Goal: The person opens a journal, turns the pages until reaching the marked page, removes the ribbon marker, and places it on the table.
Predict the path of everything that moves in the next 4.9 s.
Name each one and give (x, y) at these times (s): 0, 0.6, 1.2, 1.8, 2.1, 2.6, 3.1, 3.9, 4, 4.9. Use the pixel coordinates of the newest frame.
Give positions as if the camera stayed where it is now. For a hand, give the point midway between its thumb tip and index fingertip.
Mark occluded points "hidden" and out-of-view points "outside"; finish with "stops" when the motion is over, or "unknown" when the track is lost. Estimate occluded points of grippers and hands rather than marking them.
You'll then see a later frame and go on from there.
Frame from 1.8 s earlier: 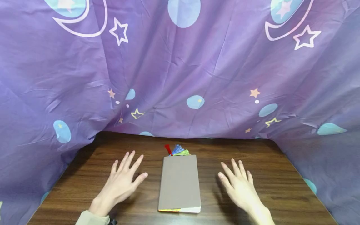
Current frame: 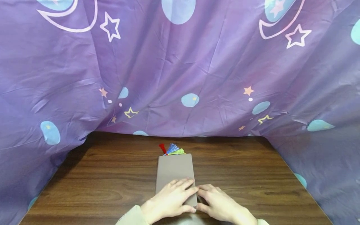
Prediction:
gray-covered journal: (176, 178) (176, 178) (177, 180) (164, 180) (160, 180) (159, 180) (163, 179) (165, 180) stops
left hand: (202, 195) (196, 190) (171, 181) (160, 185) (158, 179) (159, 176) (157, 168) (163, 165) (163, 165) (166, 161)
right hand: (200, 195) (198, 197) (197, 179) (193, 184) (188, 189) (187, 188) (186, 185) (186, 189) (185, 188) (178, 178)

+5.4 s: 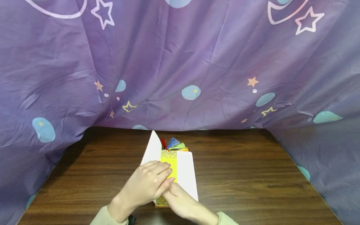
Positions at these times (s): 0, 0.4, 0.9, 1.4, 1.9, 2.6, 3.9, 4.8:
gray-covered journal: (180, 174) (181, 174) (158, 175) (155, 175) (155, 175) (156, 176) hidden (162, 176)
yellow bookmark with red tassel: (170, 165) (170, 165) (170, 165) (167, 180) (165, 179) (168, 178) (210, 161) (218, 174)
left hand: (178, 173) (169, 171) (163, 169) (157, 163) stops
right hand: (162, 180) (159, 188) (180, 168) (183, 161) (179, 165) (180, 163) (219, 151) (223, 164)

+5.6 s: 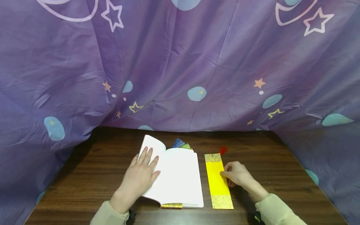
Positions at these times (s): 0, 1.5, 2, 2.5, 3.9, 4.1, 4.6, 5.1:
gray-covered journal: (168, 176) hidden (168, 176) (168, 177) (175, 177) (173, 176) (162, 166) (162, 173)
right hand: (227, 172) (216, 162) (206, 159) (202, 164) (183, 157) (180, 157) (177, 157) (183, 158)

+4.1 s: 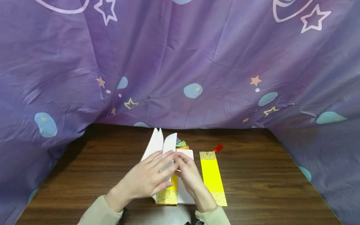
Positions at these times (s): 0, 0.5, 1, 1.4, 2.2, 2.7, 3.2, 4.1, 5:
gray-covered journal: (169, 174) (157, 163) (157, 171) (158, 173) (155, 174) (154, 174) (156, 175) (160, 175) hidden
yellow bookmark with blue tassel: (170, 194) (170, 194) (170, 194) (170, 194) (166, 179) (163, 179) (169, 178) (188, 163) (226, 152)
left hand: (181, 172) (172, 189) (161, 178) (161, 171) (156, 165) stops
right hand: (176, 155) (173, 154) (179, 156) (188, 156) (183, 163) (179, 166) (181, 165) (200, 153) (234, 142)

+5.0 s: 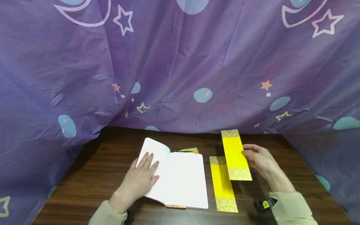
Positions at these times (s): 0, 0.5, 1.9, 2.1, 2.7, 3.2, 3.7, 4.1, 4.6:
yellow bookmark with blue tassel: (235, 155) (245, 177) (242, 185) stops
right hand: (245, 147) (253, 169) (251, 174) (248, 170) (211, 171) (199, 182) (199, 187) (199, 187) (199, 182)

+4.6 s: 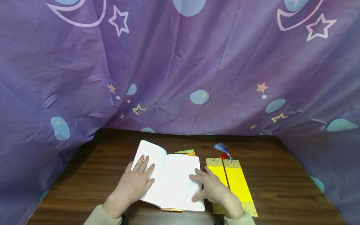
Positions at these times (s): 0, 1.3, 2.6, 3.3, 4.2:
left hand: (160, 170) (164, 161) (168, 173) stops
right hand: (195, 185) (171, 165) (177, 190) (197, 190) (196, 187)

